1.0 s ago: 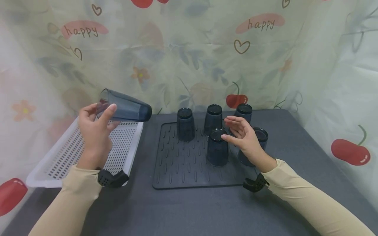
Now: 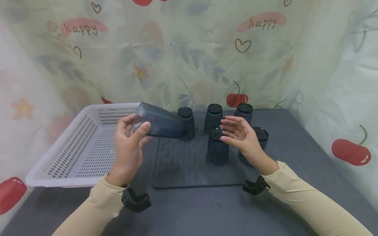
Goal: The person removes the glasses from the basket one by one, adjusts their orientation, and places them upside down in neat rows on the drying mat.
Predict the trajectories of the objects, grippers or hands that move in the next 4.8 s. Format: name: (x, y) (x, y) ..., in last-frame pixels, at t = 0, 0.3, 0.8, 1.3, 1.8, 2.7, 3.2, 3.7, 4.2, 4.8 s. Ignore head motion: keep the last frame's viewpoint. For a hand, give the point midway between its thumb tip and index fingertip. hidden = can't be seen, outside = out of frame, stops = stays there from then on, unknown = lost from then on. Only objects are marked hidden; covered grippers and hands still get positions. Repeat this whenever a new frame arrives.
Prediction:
dark blue translucent glass: (160, 122) (170, 125) (177, 128) (183, 132) (187, 134) (190, 135) (192, 136) (193, 137) (200, 139) (201, 146)
left hand: (145, 120) (153, 123) (161, 126) (167, 129) (171, 130) (175, 131) (177, 130) (177, 130) (180, 133) (190, 152)
right hand: (223, 128) (221, 129) (216, 132) (212, 136) (210, 138) (207, 139) (204, 139) (205, 140) (211, 139) (215, 133)

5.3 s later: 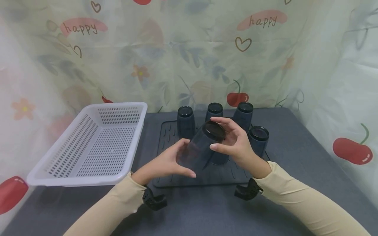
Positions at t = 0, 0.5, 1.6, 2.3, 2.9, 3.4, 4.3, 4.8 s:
dark blue translucent glass: (202, 146) (204, 148) (203, 148) (198, 148) (191, 143) (188, 141) (184, 147) (184, 147)
left hand: (195, 157) (184, 149) (180, 167) (180, 173) stops
right hand: (211, 132) (209, 134) (207, 134) (199, 134) (191, 129) (187, 128) (182, 134) (182, 134)

